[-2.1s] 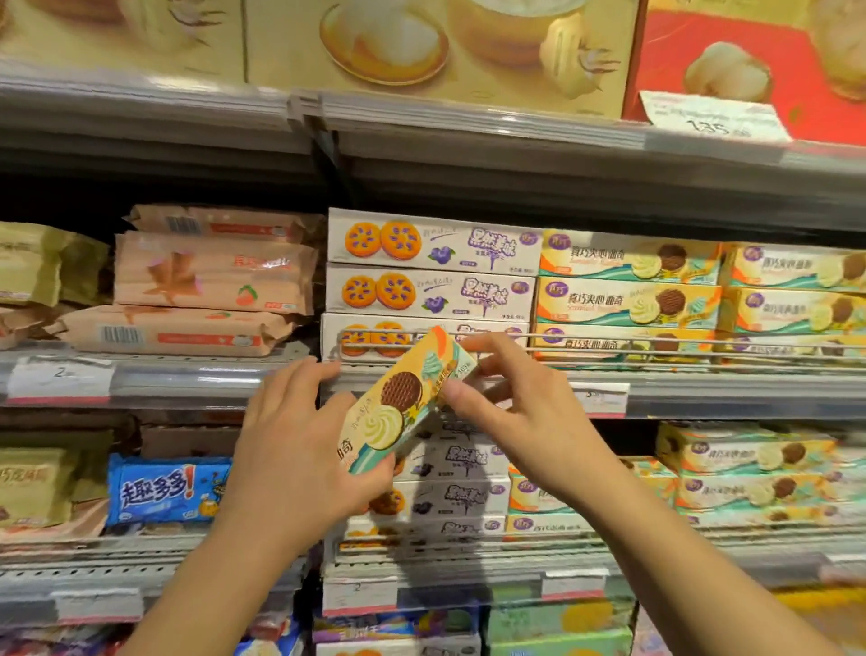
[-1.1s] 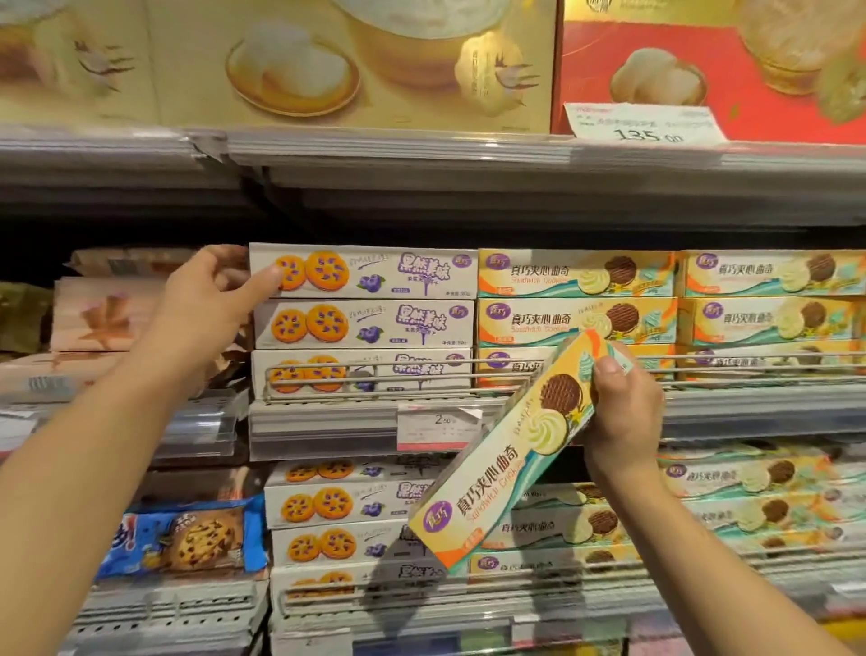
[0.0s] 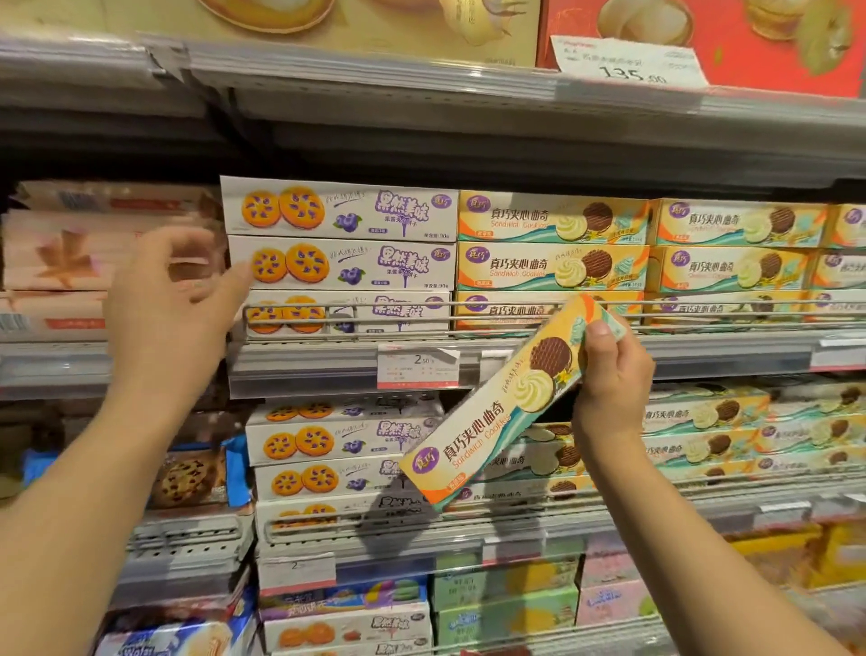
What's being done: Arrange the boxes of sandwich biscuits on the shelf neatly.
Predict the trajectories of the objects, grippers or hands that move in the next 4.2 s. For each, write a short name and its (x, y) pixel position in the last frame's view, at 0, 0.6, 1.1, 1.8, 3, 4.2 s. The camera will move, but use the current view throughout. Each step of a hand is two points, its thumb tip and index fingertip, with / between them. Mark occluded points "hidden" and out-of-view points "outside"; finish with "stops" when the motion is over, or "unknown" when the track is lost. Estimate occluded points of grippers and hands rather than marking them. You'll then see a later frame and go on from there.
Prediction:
yellow sandwich cookie box: (511, 404) (481, 519) (531, 493) (565, 419) (518, 425) (532, 419)
left hand: (251, 264)/(224, 233) (378, 540)/(364, 531) (470, 554)/(438, 472) (508, 478)/(457, 426) (489, 478)/(447, 431) (471, 523)/(482, 500)
right hand: (599, 319)/(572, 330) (582, 492)/(567, 485) (632, 483)/(624, 481) (645, 446)/(664, 406) (591, 433)/(595, 408) (532, 543)/(518, 500)

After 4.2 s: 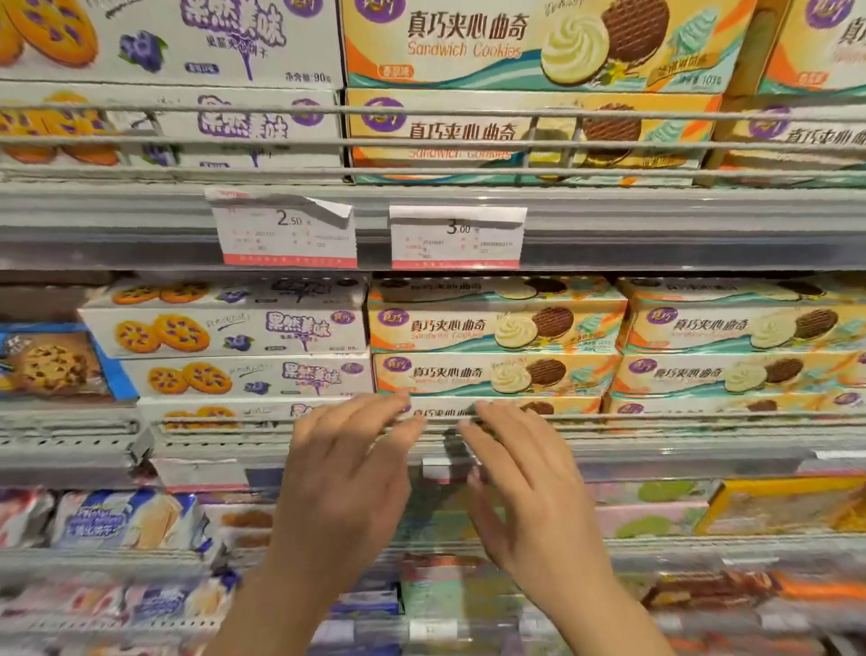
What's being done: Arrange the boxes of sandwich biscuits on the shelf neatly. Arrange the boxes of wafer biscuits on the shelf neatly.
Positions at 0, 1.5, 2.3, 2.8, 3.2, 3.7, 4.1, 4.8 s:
blue macaron biscuit box: hidden hidden (242, 571) outside outside outside outside outside
blue macaron biscuit box: hidden hidden (322, 591) (322, 591) (322, 591) (315, 595) (282, 621) outside
left hand: (392, 447)/(412, 420) (220, 496)/(202, 457) (169, 626)/(158, 580) outside (241, 625)/(240, 598) (271, 610)/(260, 593) outside/(246, 619) outside
right hand: (475, 474)/(465, 423) (423, 483)/(448, 417) (372, 609)/(406, 512) outside/(391, 632) outside/(392, 642) outside outside outside/(384, 635)

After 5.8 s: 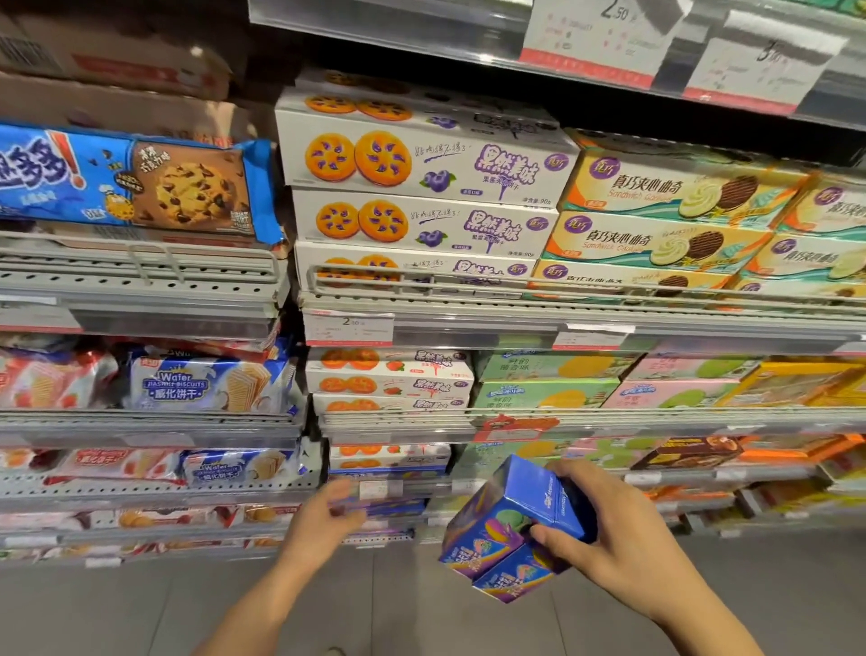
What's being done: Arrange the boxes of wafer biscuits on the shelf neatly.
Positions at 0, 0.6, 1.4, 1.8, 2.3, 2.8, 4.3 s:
blue macaron biscuit box: (528, 565) (527, 566) (499, 541) (519, 574) (583, 584) (581, 578) (478, 539)
blue macaron biscuit box: (507, 514) (520, 518) (481, 494) (496, 522) (564, 528) (559, 523) (472, 481)
white strawberry biscuit box: (390, 456) (391, 457) (321, 447) (305, 368) (368, 363) (379, 348) (392, 360)
left hand: (370, 519)/(361, 486) (349, 471)/(344, 454) (264, 475)/(251, 439) (269, 403)/(247, 358) (292, 360)/(278, 359) (305, 342)/(290, 354) (409, 504)/(402, 476)
right hand: (536, 533)/(543, 485) (554, 557)/(559, 499) (513, 505)/(516, 457) (532, 539)/(526, 472) (608, 548)/(598, 477) (601, 540)/(596, 485) (542, 494)/(545, 466)

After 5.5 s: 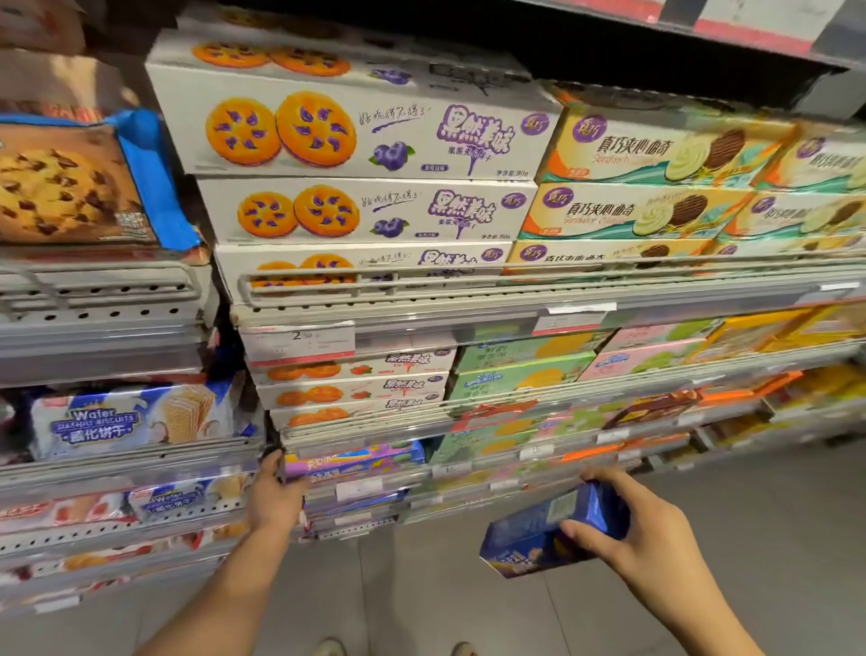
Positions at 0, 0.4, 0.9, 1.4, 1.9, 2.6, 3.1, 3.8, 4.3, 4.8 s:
blue macaron biscuit box: (552, 529) (555, 523) (531, 505) (457, 493) (366, 488) (367, 463) (376, 456) (356, 460) stops
left hand: (306, 480)/(289, 459) (309, 468)/(300, 470) (313, 485)/(310, 490) (388, 513)/(391, 504) (304, 522)/(304, 514) (305, 481)/(291, 449) (312, 477)/(287, 444) (177, 523)/(195, 482) (109, 522)/(85, 456) (73, 529)/(43, 458)
right hand: (563, 535)/(578, 483) (572, 524)/(589, 477) (566, 503)/(583, 458) (509, 500)/(533, 469) (417, 485)/(429, 464) (414, 468)/(418, 447) (414, 466)/(422, 452) (360, 478)/(353, 413) stops

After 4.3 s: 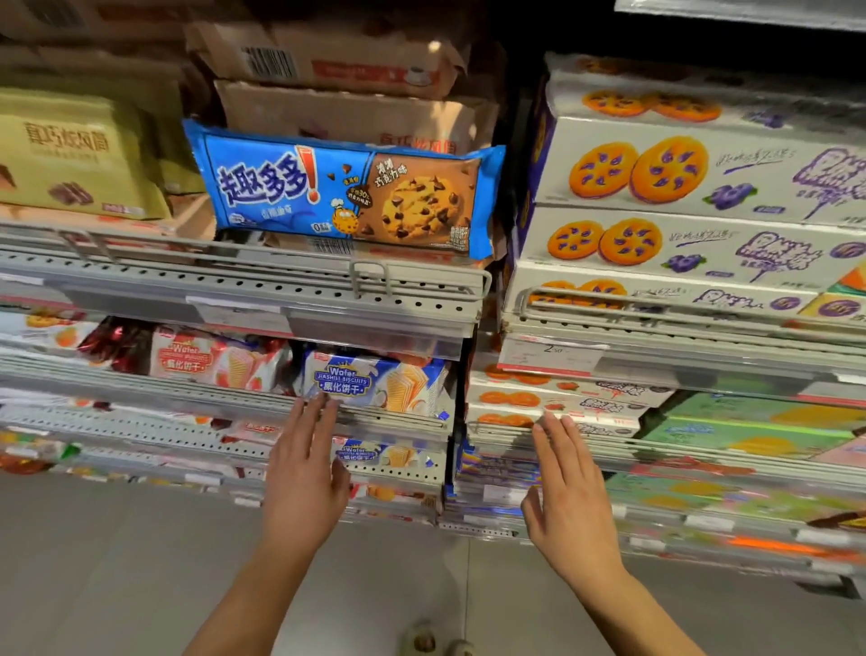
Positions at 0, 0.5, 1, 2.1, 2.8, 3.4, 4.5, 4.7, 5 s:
red wafer biscuit pack: hidden hidden hidden (368, 364) (400, 452) (395, 466) (253, 396) (216, 343) (190, 332)
blue wafer biscuit pack: hidden hidden hidden hidden (194, 335) (188, 331) (46, 413) outside outside
left hand: (337, 461)/(330, 404) (317, 459)/(306, 398) (210, 443)/(228, 387) (214, 446)/(226, 391) (178, 334)/(198, 354) (188, 341)/(201, 353) (19, 421)/(9, 420) outside outside
right hand: (535, 498)/(540, 430) (531, 495)/(539, 429) (462, 462)/(483, 416) (408, 384)/(381, 390) (439, 487)/(420, 536) (431, 492)/(420, 544) (295, 397)/(275, 450) (267, 351)/(248, 369) (218, 341)/(197, 354)

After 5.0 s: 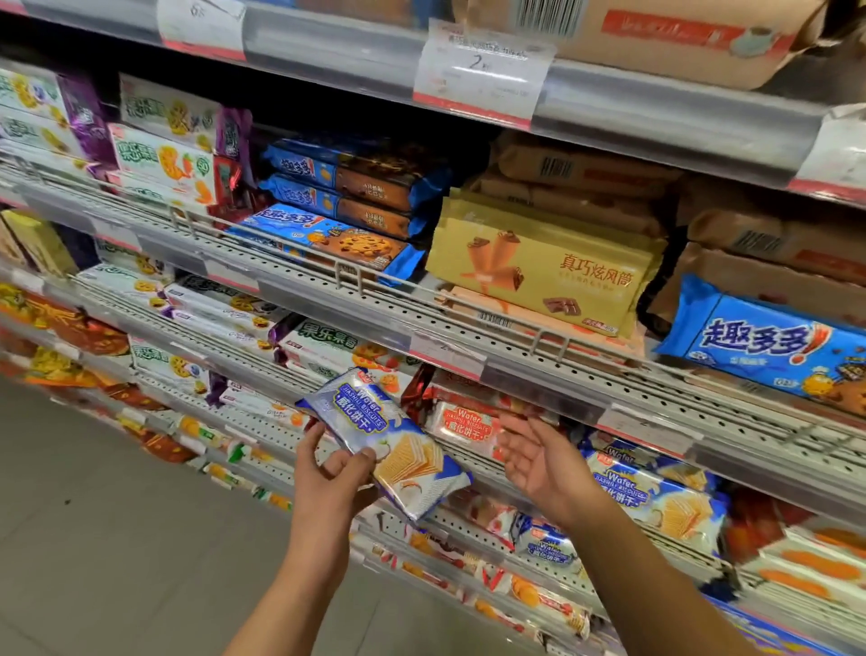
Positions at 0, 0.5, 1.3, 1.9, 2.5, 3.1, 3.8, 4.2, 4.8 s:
blue wafer biscuit pack: (386, 444) (504, 472) (645, 479) (649, 475) (635, 468) (634, 460) (689, 477) stops
blue chocolate chip cookie pack: (785, 345) (785, 345) (785, 345) (785, 345) (785, 345) (785, 345) (785, 345) (785, 345) (819, 380)
left hand: (371, 452)/(341, 421) (498, 482)/(442, 421) (600, 476)/(590, 447) (606, 458)/(593, 459) (489, 423)/(480, 425) (496, 412)/(487, 413) (561, 427)/(571, 374) (563, 424)/(559, 356) (559, 421)/(572, 350)
right hand: (529, 423)/(500, 428) (555, 530)/(553, 528) (725, 509)/(723, 514) (701, 497)/(710, 497) (639, 522)/(646, 491) (642, 489)/(642, 464) (827, 450)/(820, 405) outside (825, 429)/outside

